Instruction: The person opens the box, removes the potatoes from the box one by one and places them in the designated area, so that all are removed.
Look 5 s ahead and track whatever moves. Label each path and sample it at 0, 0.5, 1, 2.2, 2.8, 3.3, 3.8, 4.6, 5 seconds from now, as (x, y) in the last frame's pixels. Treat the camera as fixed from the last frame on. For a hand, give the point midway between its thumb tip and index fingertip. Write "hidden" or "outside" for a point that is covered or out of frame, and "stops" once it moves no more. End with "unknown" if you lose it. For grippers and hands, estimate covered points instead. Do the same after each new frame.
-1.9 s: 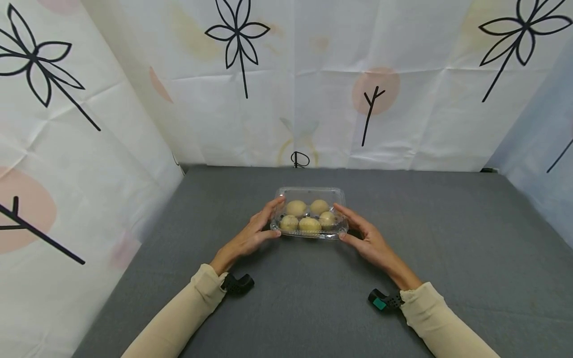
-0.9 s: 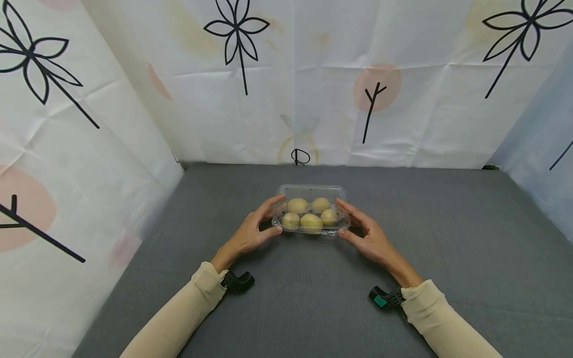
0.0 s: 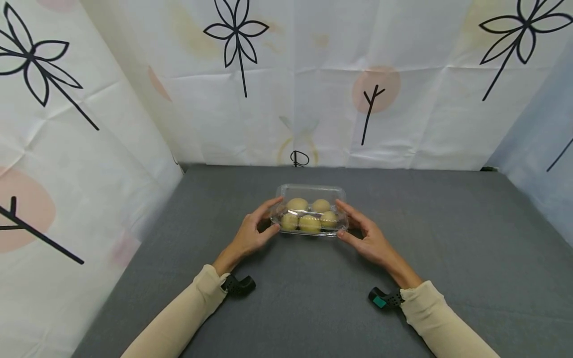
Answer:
right hand: (337, 218) (338, 215) (341, 201) (343, 171) (336, 173) (340, 175) (348, 180) (332, 220) (327, 223)

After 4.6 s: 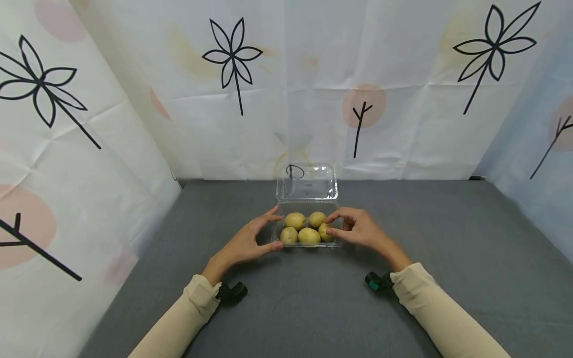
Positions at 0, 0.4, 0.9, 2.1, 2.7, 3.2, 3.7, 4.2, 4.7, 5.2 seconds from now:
small yellow potato: (326, 232) (326, 233) (326, 233) (327, 226) (323, 227) (308, 239) (296, 255) (293, 271) stops
right hand: (326, 229) (322, 232) (317, 233) (321, 225) (319, 226) (302, 241) (290, 257) (284, 274) (284, 279) (282, 279)

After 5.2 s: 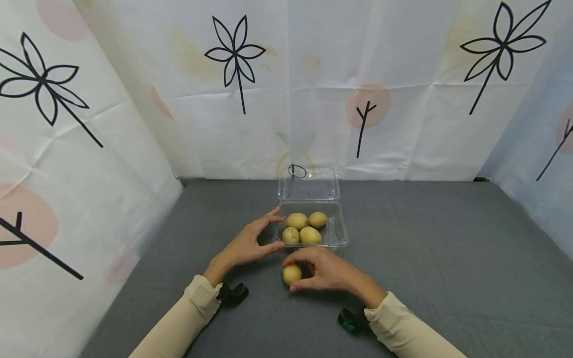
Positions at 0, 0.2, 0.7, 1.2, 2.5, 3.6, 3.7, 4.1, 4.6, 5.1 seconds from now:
right hand: (284, 280) (284, 280) (283, 279) (282, 279) (288, 261) (316, 223) stops

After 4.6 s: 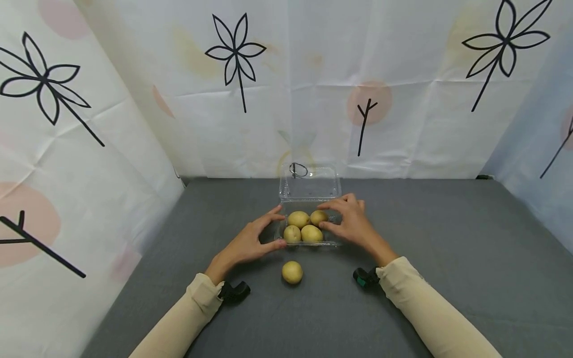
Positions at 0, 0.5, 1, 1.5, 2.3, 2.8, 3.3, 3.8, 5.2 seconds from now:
small yellow potato: (319, 218) (319, 218) (318, 219) (317, 221) (317, 221) (319, 218) (321, 220) (324, 218) (321, 231)
right hand: (317, 218) (316, 218) (316, 219) (315, 221) (316, 220) (317, 218) (321, 221) (323, 220) (321, 233)

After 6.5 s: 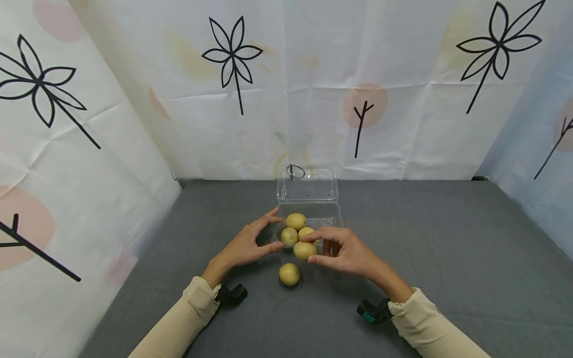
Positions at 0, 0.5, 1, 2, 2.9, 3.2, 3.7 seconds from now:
small yellow potato: (305, 251) (299, 259) (294, 270) (289, 288) (288, 303) stops
right hand: (305, 253) (299, 261) (293, 272) (288, 290) (286, 308) stops

